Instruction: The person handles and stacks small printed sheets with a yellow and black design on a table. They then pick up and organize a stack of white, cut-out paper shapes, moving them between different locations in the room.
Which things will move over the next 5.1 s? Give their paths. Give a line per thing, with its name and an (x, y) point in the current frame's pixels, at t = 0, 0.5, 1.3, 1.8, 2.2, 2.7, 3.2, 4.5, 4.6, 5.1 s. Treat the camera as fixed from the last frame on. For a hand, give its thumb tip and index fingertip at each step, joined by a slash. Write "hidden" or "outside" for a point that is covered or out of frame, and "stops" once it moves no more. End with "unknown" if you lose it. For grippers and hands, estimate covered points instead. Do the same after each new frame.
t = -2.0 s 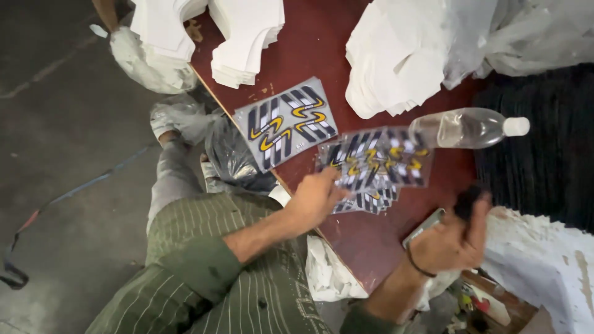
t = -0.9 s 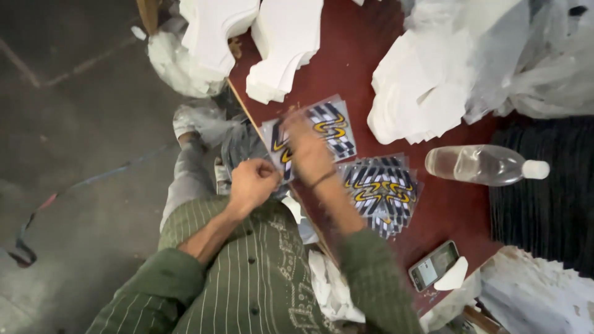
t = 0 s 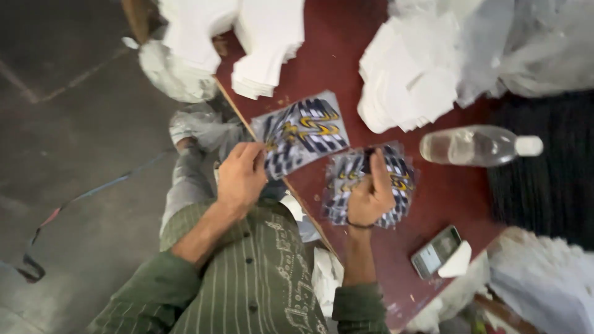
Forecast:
small black cloth: (370, 156) (392, 172) (321, 92) (341, 118) (359, 140) (385, 172) (413, 200) hidden hidden hidden
yellow and black printed sheet: (299, 135) (373, 163) (376, 173) (376, 173) (376, 173) (376, 173) (376, 173) hidden hidden hidden
yellow and black printed sheet: hidden (294, 123) (297, 127) (309, 126) (301, 129) (305, 129) (311, 130) (387, 167) stops
left hand: (261, 153)/(261, 147) (312, 179)/(317, 170) (272, 162)/(265, 165) (271, 160)/(272, 156) (269, 159)/(269, 162) (271, 150)/(266, 149) (276, 139)/(279, 133) (281, 157)/(276, 155) (280, 156)/(274, 156) (288, 161)/(282, 158)
right hand: (371, 173)/(372, 152) (397, 193)/(403, 166) (318, 126)/(310, 111) (282, 153)/(270, 140) (329, 153)/(320, 136) (383, 190)/(385, 174) (414, 209)/(433, 193) (301, 160)/(301, 146) (300, 167)/(311, 144) (308, 136)/(303, 113)

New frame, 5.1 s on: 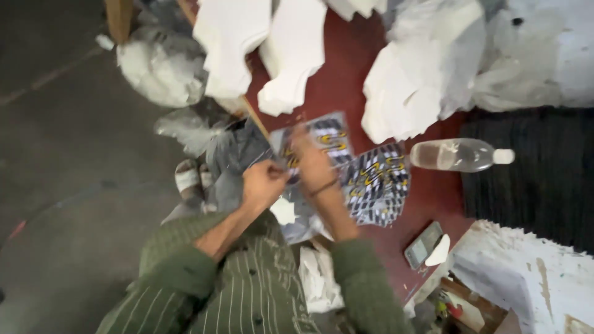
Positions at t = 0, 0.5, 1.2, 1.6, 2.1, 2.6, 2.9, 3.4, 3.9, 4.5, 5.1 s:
small black cloth: hidden (348, 120) (413, 205) (325, 178) (310, 143) (298, 114) (304, 145) (311, 143) (360, 193) (320, 149) (283, 108)
yellow and black printed sheet: (311, 147) (315, 145) (326, 143) (349, 184) (349, 184) (349, 184) (349, 184) (349, 184) (349, 184) hidden hidden
yellow and black printed sheet: hidden hidden (275, 143) (273, 151) (277, 159) (278, 157) (276, 156) (273, 152) (285, 155) (344, 185) (344, 185)
yellow and black printed sheet: hidden hidden hidden hidden hidden hidden hidden hidden hidden (279, 162) (258, 165)
left hand: (287, 173)/(280, 172) (293, 169)/(285, 170) (290, 175)/(298, 151) (238, 178)/(226, 173) (244, 187)/(242, 188) (255, 188)/(253, 194) (251, 182)/(249, 187) (243, 176)/(236, 175) (239, 166)/(239, 161) (236, 175)/(226, 176) (237, 178)/(231, 183)
right hand: (303, 148)/(298, 127) (356, 130)/(355, 117) (410, 213)/(417, 199) (340, 198)/(332, 176) (255, 190)/(244, 177) (294, 144)/(287, 127) (300, 161)/(297, 147) (316, 165)/(311, 146) (361, 208)/(363, 192) (291, 186)/(286, 169) (278, 135)/(270, 118)

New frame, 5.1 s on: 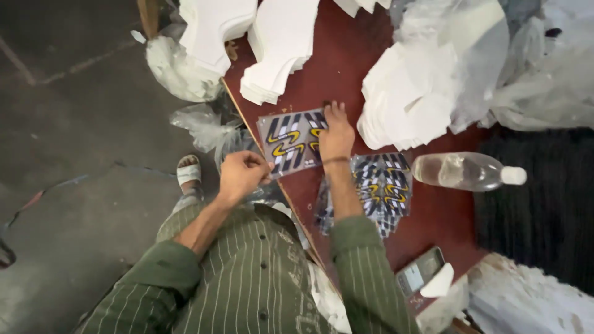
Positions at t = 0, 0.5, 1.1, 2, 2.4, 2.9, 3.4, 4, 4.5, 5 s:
small black cloth: (328, 105) (264, 121) (305, 159) (372, 222) (300, 133) hidden hidden hidden (314, 145) (322, 176)
yellow and black printed sheet: (297, 142) (291, 117) (294, 128) (347, 184) (357, 166) stops
yellow and black printed sheet: hidden hidden hidden (254, 111) (276, 97) (282, 98) (279, 122) (285, 123) (281, 115) (273, 109)
left hand: (271, 164)/(265, 168) (267, 141)/(264, 143) (262, 148)/(257, 148) (293, 186)/(281, 169) (241, 115)/(235, 116) (242, 116)/(236, 123) (250, 138)/(243, 144) (248, 135)/(242, 141) (239, 121)/(235, 119) (227, 113)/(227, 112)
right hand: (318, 131)/(313, 113) (272, 148)/(265, 130) (334, 132)/(335, 118) (373, 232)/(382, 223) (308, 137)/(304, 124) (275, 128)/(267, 104) (302, 102)/(300, 84) (283, 154)/(280, 139) (318, 164)/(316, 145) (327, 198)/(327, 183)

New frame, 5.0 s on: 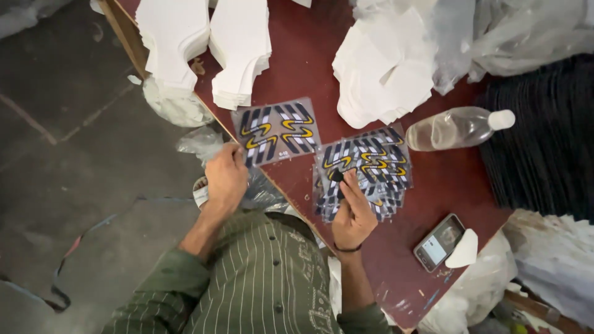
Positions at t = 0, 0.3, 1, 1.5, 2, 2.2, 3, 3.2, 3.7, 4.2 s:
small black cloth: (337, 177) (334, 180) (344, 184) (307, 156) (321, 153) (326, 153) (351, 148) (448, 184) (517, 161) (517, 161)
stack of yellow and black printed sheets: (367, 174) (367, 174) (367, 174) (367, 174) (367, 174) (367, 174) (367, 174) (367, 174) (410, 178) (399, 208)
yellow and black printed sheet: (277, 132) (281, 134) (293, 128) (366, 159) (366, 159) (366, 159) (366, 159) hidden hidden hidden
yellow and black printed sheet: hidden hidden hidden (269, 128) (282, 125) (267, 128) (283, 115) (365, 143) (383, 164) (371, 190)
left hand: (239, 149)/(238, 148) (242, 133)/(230, 111) (246, 121)/(245, 114) (240, 152)/(232, 152) (258, 153)/(253, 161) (257, 156)/(252, 167) (245, 145)/(244, 146) (321, 164)/(316, 162) (357, 190)/(332, 179) (348, 202)/(347, 203)
right hand: (347, 196)/(343, 183) (344, 199)/(341, 185) (353, 205)/(351, 189) (321, 173)/(315, 156) (267, 153)/(253, 143) (282, 120)/(279, 116) (353, 176)/(352, 157) (444, 192)/(453, 178) (418, 152)/(430, 148) (400, 193)/(415, 172)

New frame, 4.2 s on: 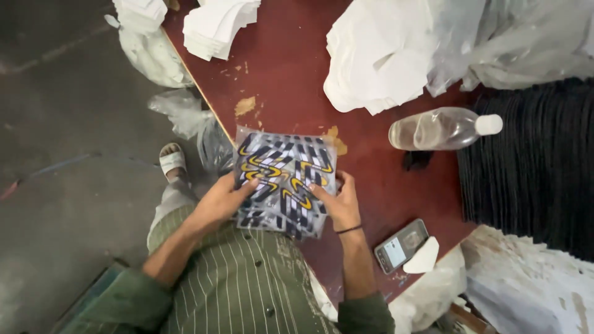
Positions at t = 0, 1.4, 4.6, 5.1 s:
stack of yellow and black printed sheets: (284, 184) (279, 143) hidden hidden
left hand: (254, 176)/(256, 180) (254, 168)/(246, 151) unknown
right hand: (313, 184)/(337, 169) (310, 169)/(310, 158) (1, 331)/outside (59, 214)/(46, 189)

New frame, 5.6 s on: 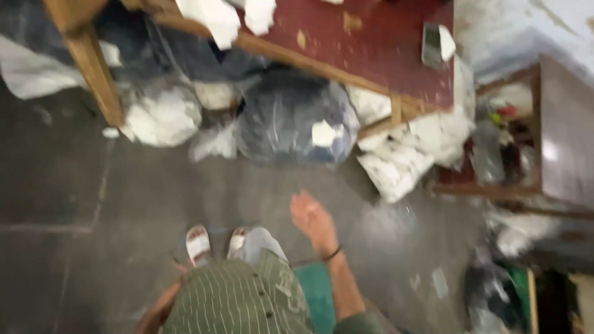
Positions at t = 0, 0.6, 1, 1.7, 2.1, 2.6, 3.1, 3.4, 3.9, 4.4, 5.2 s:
white paper cut-outs: hidden hidden hidden hidden outside outside (307, 41) (319, 45) (312, 27) (314, 20) (321, 10)
left hand: (181, 273)/(187, 268) (197, 161)/(195, 163) (208, 119)/(205, 120) (205, 112)/(204, 117) (212, 92)/(206, 95) outside (291, 42)/(291, 40) (315, 55)/(304, 62) (301, 38)/(283, 52) (307, 32)/(286, 43) (319, 17)/(295, 20)
right hand: (311, 218)/(302, 202) (300, 150)/(299, 154) outside outside/(349, 6) (338, 4)/outside outside outside outside (417, 21)/(435, 6) (424, 32)/(443, 16) (415, 14)/outside

